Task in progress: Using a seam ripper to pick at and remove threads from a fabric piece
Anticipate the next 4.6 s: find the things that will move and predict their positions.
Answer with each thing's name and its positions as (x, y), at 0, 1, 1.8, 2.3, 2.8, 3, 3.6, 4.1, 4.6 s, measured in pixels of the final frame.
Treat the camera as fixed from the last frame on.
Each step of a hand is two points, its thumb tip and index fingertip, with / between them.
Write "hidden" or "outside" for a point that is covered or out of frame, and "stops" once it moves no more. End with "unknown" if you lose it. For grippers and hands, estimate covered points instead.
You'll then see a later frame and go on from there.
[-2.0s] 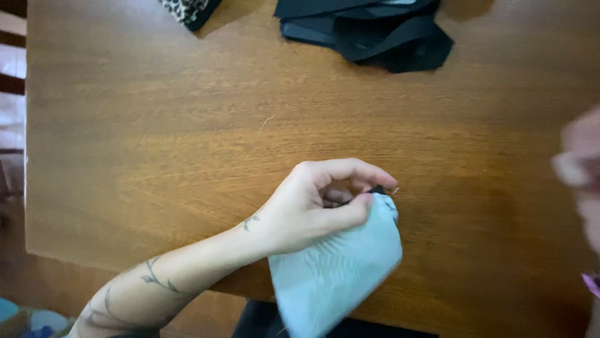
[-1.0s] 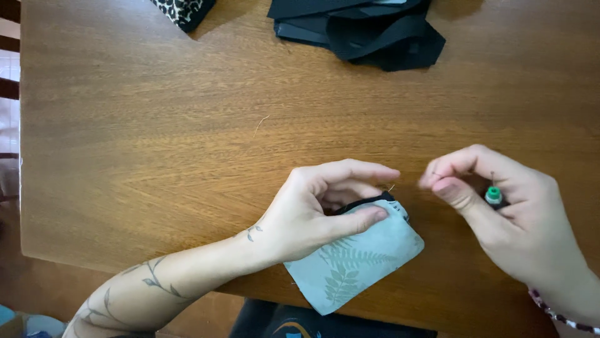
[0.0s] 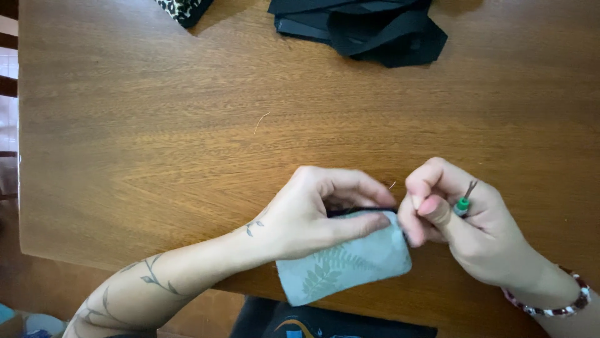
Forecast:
fern-print fabric piece with black backing: (345, 257) (341, 245) (333, 230) (337, 287) (332, 293) (318, 289) (361, 282) (390, 280) (445, 310)
green seam ripper: (463, 205) (461, 190) hidden hidden hidden hidden outside (511, 214) hidden
left hand: (382, 223)/(391, 205) (379, 207)/(385, 195) (368, 192)/(373, 180) (395, 291)/(403, 286) (391, 299)/(398, 293) (392, 319)/(391, 308) (404, 243)/(400, 232) (439, 229)/(428, 223) (408, 283)/(464, 196)
right hand: (426, 197)/(427, 211) (432, 185)/(419, 214) unknown

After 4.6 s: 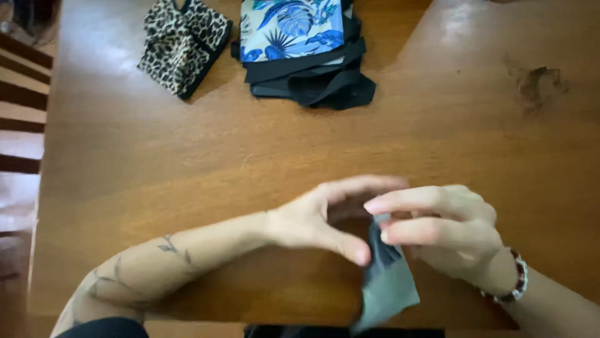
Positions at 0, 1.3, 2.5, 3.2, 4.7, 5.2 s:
fern-print fabric piece with black backing: (386, 272) (381, 227) (387, 191) (378, 189) (358, 187) (351, 194)
green seam ripper: hidden (454, 180) (488, 169) (448, 169) (435, 167) (453, 142)
left hand: (360, 259)/(394, 189) (371, 176)/(377, 193) (389, 149)/(405, 165) (386, 156)/(404, 171) (389, 182)/(388, 174) (389, 188)/(381, 187)
right hand: (395, 234)/(386, 233) (401, 169)/(396, 162) (437, 161)/(432, 146) (433, 153)/(423, 149) (405, 169)/(405, 178) (431, 156)/(423, 172)

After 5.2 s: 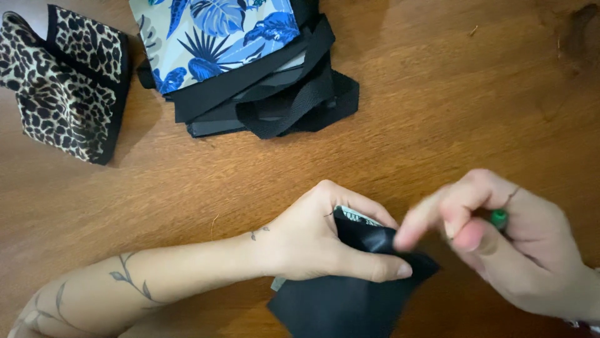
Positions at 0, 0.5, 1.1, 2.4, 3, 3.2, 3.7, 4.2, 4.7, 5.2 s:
fern-print fabric piece with black backing: (354, 286) (358, 290) (361, 314) (351, 326) outside outside outside outside outside outside
green seam ripper: (499, 218) (589, 190) (494, 134) (496, 120) stops
left hand: (405, 271)/(393, 264) (403, 264)/(397, 258) (409, 276)/(386, 280) (374, 281)/(386, 271) (399, 295)/(398, 290) (396, 303)/(393, 300) outside outside (389, 287)/(397, 285) (391, 288)/(407, 277)
right hand: (462, 232)/(449, 238) (545, 190)/(531, 187) (461, 148)/(455, 137) (502, 228)/(488, 248) outside (571, 89)/outside (458, 195)/(481, 171) outside/(572, 75) (436, 262)/(432, 246) (432, 254)/(424, 258)

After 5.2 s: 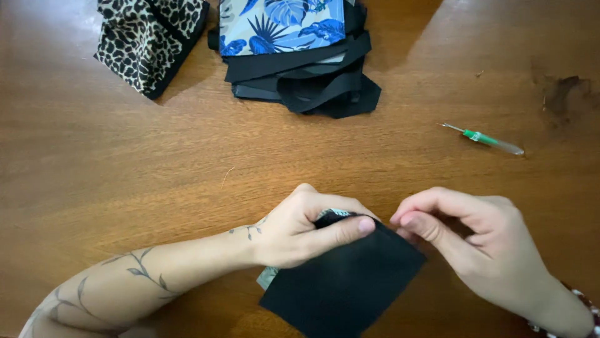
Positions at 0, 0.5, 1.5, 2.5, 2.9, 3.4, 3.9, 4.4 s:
left hand: (367, 229)/(381, 234) (366, 228)/(374, 243) (370, 257)/(385, 248) (375, 254)/(379, 256) (373, 253)/(380, 253) (371, 253)/(381, 253) (370, 249)/(383, 247) (366, 236)/(385, 232)
right hand: (406, 221)/(398, 228) (390, 234)/(383, 227) (403, 250)/(400, 233) (415, 232)/(409, 226) (402, 232)/(401, 246) (460, 159)/(460, 168) unknown

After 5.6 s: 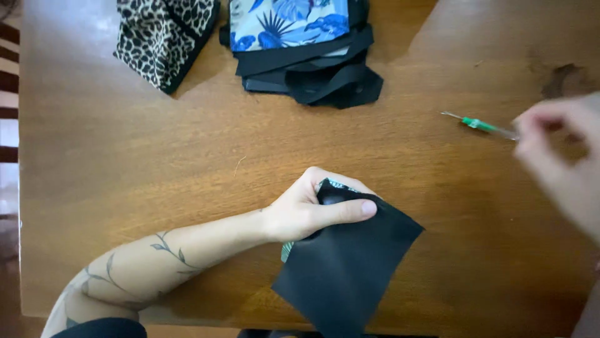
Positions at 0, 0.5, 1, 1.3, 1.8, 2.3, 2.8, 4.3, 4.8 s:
fern-print fabric piece with black backing: (347, 255) (354, 257) (296, 264) (286, 256) (306, 275) (313, 263) (301, 231) (341, 238) (347, 232)
green seam ripper: (481, 126) (481, 126) (478, 120) (378, 286) outside (552, 61) (431, 185) (417, 232) (468, 197)
left hand: (371, 209)/(382, 216) (358, 229)/(367, 231) (308, 222)/(326, 218) (308, 220)/(326, 219) (337, 242)/(361, 229) (349, 198)/(381, 201) (358, 193)/(404, 213) (364, 187)/(371, 188) (355, 177)/(362, 180)
right hand: (526, 131)/(521, 124) (539, 101)/(545, 101) (489, 137)/(492, 133) (395, 295)/(354, 277) outside/(597, 69) (552, 63)/(545, 67) (394, 220)/(421, 218) (396, 180)/(387, 182) (517, 111)/(514, 114)

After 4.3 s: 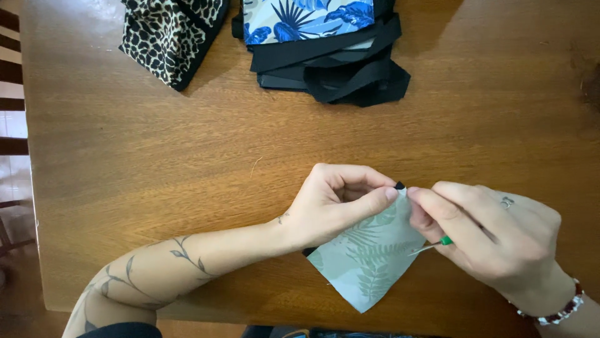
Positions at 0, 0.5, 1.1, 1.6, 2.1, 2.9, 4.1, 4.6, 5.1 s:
fern-print fabric piece with black backing: (367, 249) (374, 243) (385, 234) (369, 232) (367, 222) (365, 222) stops
green seam ripper: (445, 241) (502, 205) (567, 162) (473, 203) hidden hidden (487, 196) (489, 207) (481, 204)
left hand: (393, 197)/(399, 197) (383, 185)/(390, 188) (383, 183)/(371, 173) (400, 203)/(402, 196) (391, 188)/(402, 178) (392, 189)/(402, 180) (397, 205)/(402, 193) stops
right hand: (429, 192)/(419, 193) (561, 114)/(557, 117) (510, 146)/(496, 127) (424, 210)/(431, 191) (460, 202)/(445, 184) (456, 185)/(438, 179) (454, 193)/(441, 189) (455, 188)/(436, 189) (446, 186)/(430, 187)

